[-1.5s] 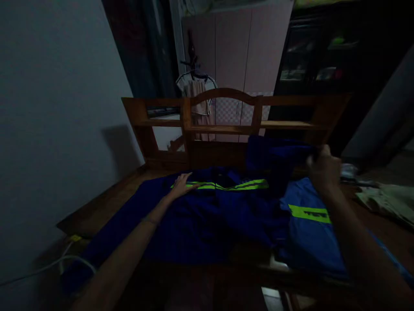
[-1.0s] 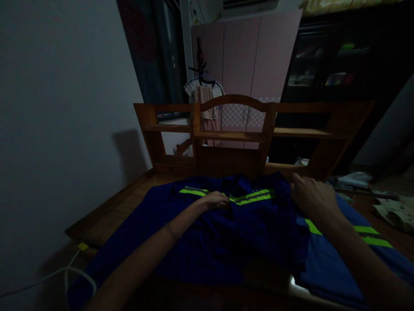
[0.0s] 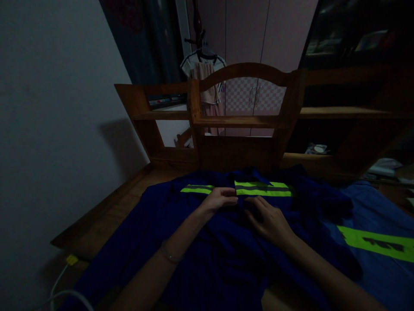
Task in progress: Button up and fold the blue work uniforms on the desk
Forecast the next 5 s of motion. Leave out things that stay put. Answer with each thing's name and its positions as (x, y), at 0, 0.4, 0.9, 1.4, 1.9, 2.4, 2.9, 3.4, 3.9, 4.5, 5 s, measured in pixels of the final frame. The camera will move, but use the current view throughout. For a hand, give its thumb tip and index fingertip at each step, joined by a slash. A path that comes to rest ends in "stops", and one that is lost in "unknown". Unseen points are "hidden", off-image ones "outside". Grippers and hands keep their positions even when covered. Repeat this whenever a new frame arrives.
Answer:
left hand: (242, 199)/(240, 194) (243, 205)/(241, 200) (250, 200)/(248, 204) (247, 211)/(245, 204) (250, 207)/(247, 202) (249, 207)/(247, 200) (250, 208)/(247, 210) (250, 208)/(247, 212) (249, 204)/(252, 201) (248, 206)/(247, 205) (258, 216)/(259, 216)
right hand: (250, 212)/(245, 203) (251, 211)/(247, 207) (254, 207)/(256, 205) (250, 214)/(252, 210) (250, 209)/(249, 213) (252, 209)/(250, 211) (252, 211)/(251, 215) (253, 208)/(254, 214) (255, 203)/(255, 210) (254, 205)/(256, 215) (256, 206)/(262, 213)

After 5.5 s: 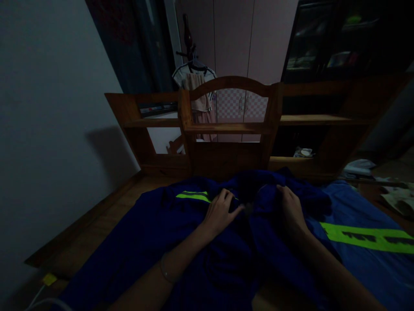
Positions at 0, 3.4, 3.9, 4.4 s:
dark blue work jacket with reflective stripes: (223, 242) hidden (92, 156) (145, 204)

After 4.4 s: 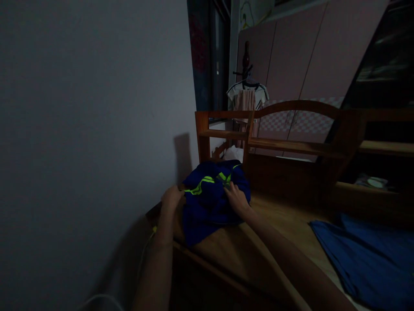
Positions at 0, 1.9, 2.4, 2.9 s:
dark blue work jacket with reflective stripes: (213, 197) hidden (221, 189) (210, 186)

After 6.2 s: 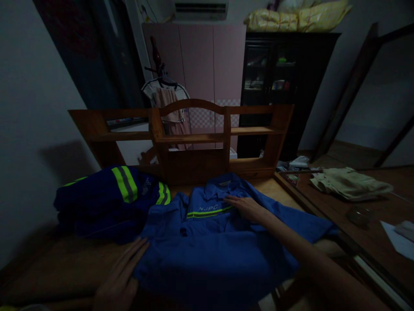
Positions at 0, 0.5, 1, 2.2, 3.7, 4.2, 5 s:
lighter blue work shirt with neon stripe: (223, 238) (212, 238) (211, 233) (215, 230) (216, 234) stops
right hand: (242, 207)/(227, 202) (239, 198)/(236, 193) (239, 195)/(235, 192) (236, 195)/(235, 191) (235, 201)/(236, 201) (234, 197)/(233, 193) (234, 194)/(235, 192)

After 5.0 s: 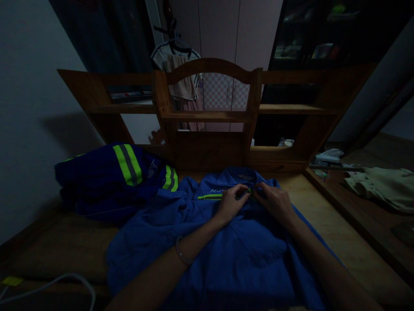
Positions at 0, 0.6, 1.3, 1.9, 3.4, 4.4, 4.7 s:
left hand: (250, 195)/(251, 190) (228, 210)/(232, 204) (230, 190)/(232, 190) (238, 200)/(235, 195) (240, 202)/(240, 199) (242, 204)/(236, 202) (220, 221)/(220, 207)
right hand: (256, 191)/(256, 188) (274, 178)/(271, 173) (251, 193)/(246, 176) (245, 200)/(242, 183) (246, 201)/(244, 199) (253, 192)/(251, 190) (256, 188)/(254, 186)

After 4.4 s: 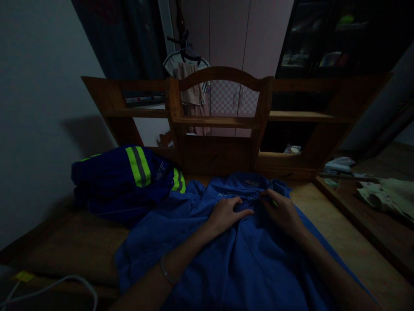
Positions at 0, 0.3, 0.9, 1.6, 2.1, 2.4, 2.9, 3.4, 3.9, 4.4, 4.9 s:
left hand: (251, 211)/(244, 208) (228, 228)/(227, 213) (233, 195)/(243, 187) (236, 198)/(240, 196) (238, 200)/(242, 200) (242, 204)/(245, 203) (252, 215)/(250, 207) (249, 209)/(246, 204) (247, 206)/(244, 202) (247, 206)/(248, 197) (243, 205)/(245, 201)
right hand: (262, 200)/(259, 197) (265, 195)/(262, 193) (283, 191)/(283, 177) (254, 202)/(243, 187) (250, 205)/(249, 200) (251, 211)/(249, 206) (255, 212)/(253, 209) (254, 206)/(253, 202) (254, 206)/(249, 202) (254, 209)/(248, 205) (254, 210)/(249, 207)

